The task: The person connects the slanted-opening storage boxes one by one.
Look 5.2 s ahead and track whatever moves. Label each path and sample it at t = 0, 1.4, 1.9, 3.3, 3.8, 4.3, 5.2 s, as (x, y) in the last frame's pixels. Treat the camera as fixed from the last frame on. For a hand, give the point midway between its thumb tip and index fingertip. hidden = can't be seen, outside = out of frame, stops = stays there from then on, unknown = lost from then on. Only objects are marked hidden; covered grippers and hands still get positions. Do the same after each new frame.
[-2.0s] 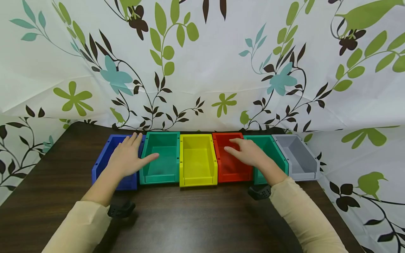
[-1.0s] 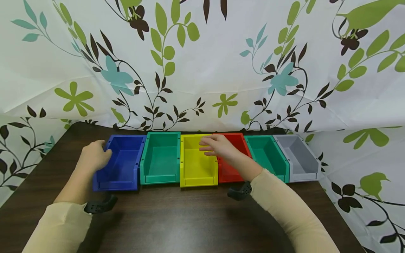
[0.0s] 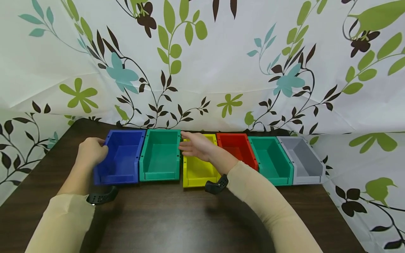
green storage bin: (161, 155) (161, 149) stops
right hand: (179, 134) (177, 142) (177, 141) (174, 134) (172, 134) (143, 132) (136, 138)

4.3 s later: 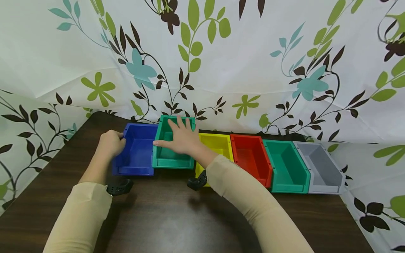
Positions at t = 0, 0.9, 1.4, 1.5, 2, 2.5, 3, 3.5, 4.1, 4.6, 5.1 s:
green storage bin: (174, 143) (174, 144) hidden hidden hidden (174, 150) stops
left hand: (117, 136) (118, 136) (118, 136) (118, 136) (118, 136) (118, 136) (118, 136) (117, 136) (131, 132) (156, 138) (154, 140)
right hand: (158, 129) (151, 134) unknown

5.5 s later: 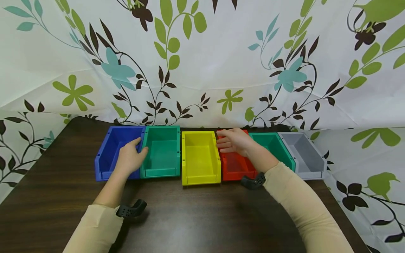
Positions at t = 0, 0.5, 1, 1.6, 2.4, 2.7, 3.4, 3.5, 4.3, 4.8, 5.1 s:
yellow storage bin: (201, 158) (199, 158) (198, 159) (199, 153) (202, 144) (201, 144) (201, 143) stops
right hand: (216, 134) (211, 143) (209, 149) (210, 143) (213, 133) (213, 134) (212, 133) (211, 133) (201, 124) (175, 134) (174, 136)

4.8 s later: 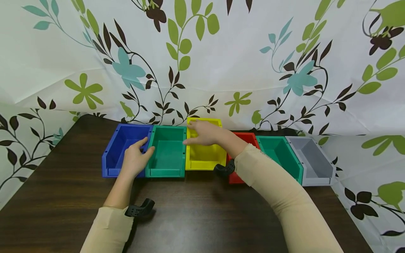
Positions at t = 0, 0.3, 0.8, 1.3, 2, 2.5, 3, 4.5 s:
yellow storage bin: (206, 144) (206, 144) (205, 144) (205, 146) (205, 148) (204, 149) (204, 152) (197, 152)
right hand: (182, 135) (182, 137) (181, 137) (181, 140) (181, 142) (181, 144) (180, 147) (231, 141)

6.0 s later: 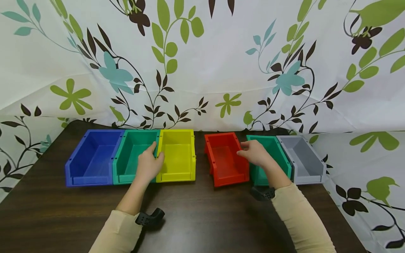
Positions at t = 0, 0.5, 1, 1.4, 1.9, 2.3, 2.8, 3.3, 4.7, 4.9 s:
red storage bin: (227, 159) (216, 151) (217, 149) (215, 146) (214, 146) (213, 146) (213, 147) (213, 147) (211, 152) (211, 152)
right hand: (239, 148) (229, 145) (230, 144) (229, 142) (227, 140) (225, 140) (194, 142) (191, 145) (190, 149) (190, 149)

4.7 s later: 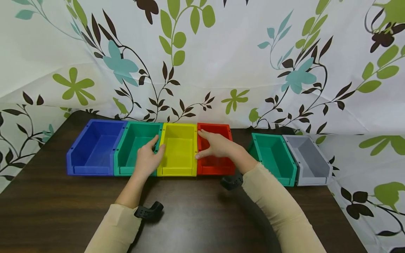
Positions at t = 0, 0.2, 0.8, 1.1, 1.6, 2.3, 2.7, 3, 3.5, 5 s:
blue storage bin: (97, 148) (97, 148) (97, 148) (97, 148) (97, 148) (97, 148) (97, 148) (96, 147) (89, 148) (71, 149)
green storage bin: (138, 148) (138, 148) (138, 148) (138, 148) (138, 148) (138, 148) (138, 148) (137, 148) (130, 149) (115, 149)
yellow storage bin: (178, 149) (178, 149) (178, 149) (178, 149) (178, 149) (178, 149) (178, 149) (176, 150) (170, 150) (156, 150)
red storage bin: (215, 149) (216, 149) (216, 149) (217, 150) (216, 149) (216, 150) (215, 151) (214, 151) (209, 151) (194, 150)
green storage bin: (273, 160) (273, 160) (273, 160) (273, 160) (273, 160) (273, 160) (273, 160) (273, 160) (273, 160) (255, 157)
left hand: (157, 140) (157, 140) (157, 140) (157, 140) (157, 141) (157, 140) (156, 140) (155, 140) (147, 139) (163, 140)
right hand: (194, 145) (194, 144) (194, 143) (195, 144) (194, 145) (194, 146) (205, 145) (217, 142) (244, 142) (267, 141)

